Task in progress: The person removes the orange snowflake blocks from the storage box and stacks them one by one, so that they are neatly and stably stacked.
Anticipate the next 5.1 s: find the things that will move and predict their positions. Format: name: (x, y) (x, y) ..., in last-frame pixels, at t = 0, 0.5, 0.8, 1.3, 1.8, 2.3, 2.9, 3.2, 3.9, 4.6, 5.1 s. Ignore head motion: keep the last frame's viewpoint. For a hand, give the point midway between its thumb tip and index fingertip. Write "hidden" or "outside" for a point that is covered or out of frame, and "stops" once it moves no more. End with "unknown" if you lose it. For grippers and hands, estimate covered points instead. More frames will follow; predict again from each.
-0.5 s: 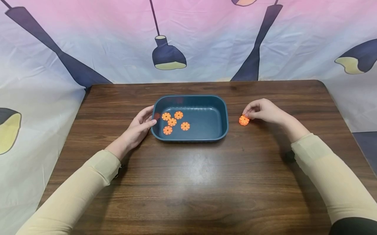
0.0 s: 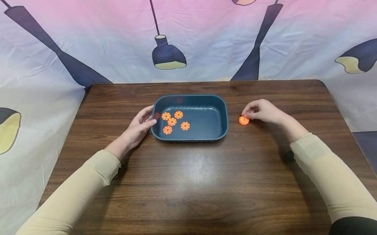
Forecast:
right hand: (240, 115) (240, 113) (237, 108) (223, 104) (206, 105) (194, 110) (182, 120) (179, 123) (179, 126) (180, 127) (184, 123)

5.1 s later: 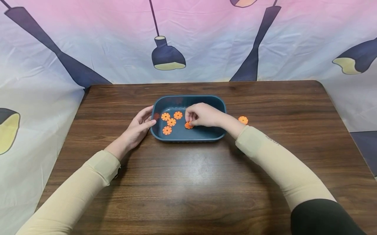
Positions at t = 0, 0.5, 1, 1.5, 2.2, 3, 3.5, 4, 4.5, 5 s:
orange snowflake block: (189, 125) (199, 118) (218, 109) (235, 108) (242, 116) (243, 120) stops
right hand: (184, 123) (195, 116) (215, 106) (232, 103) (238, 111) (240, 115) (239, 115) (239, 112) (230, 105) (214, 103)

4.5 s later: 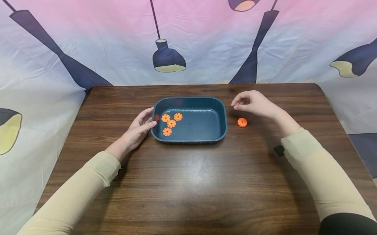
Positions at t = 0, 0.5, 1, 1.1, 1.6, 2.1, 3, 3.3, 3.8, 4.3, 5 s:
right hand: (229, 106) (214, 105) (202, 106) (200, 107) (189, 113) (180, 117) (172, 118) (171, 117) (171, 119) (173, 121) (178, 119)

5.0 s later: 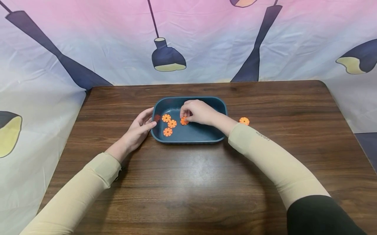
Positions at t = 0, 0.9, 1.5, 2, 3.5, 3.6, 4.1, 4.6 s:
orange snowflake block: (184, 121) (199, 113) (221, 109) (238, 110) (244, 121) stops
right hand: (178, 119) (195, 111) (218, 105) (236, 106) (241, 116) (240, 116) (241, 115) (232, 108)

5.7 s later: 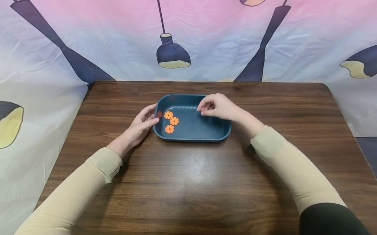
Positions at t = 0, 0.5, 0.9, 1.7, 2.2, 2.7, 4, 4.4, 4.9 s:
orange snowflake block: (170, 129) (170, 129) (170, 129) (170, 129) (170, 129) (170, 130) (183, 119) (200, 110) (225, 106)
right hand: (195, 112) (184, 121) (175, 125) (164, 128) (163, 128) (163, 129) (177, 117) (196, 107) (223, 102)

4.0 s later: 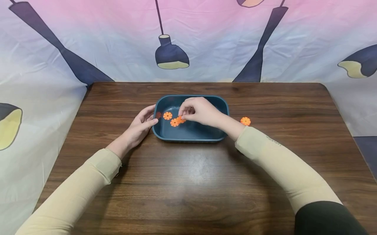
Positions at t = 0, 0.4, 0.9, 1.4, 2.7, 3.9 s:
orange snowflake block: (181, 119) (199, 111) (224, 106) (239, 111) (245, 120) (245, 121)
right hand: (176, 117) (195, 107) (221, 102) (237, 107) (243, 116) (237, 108)

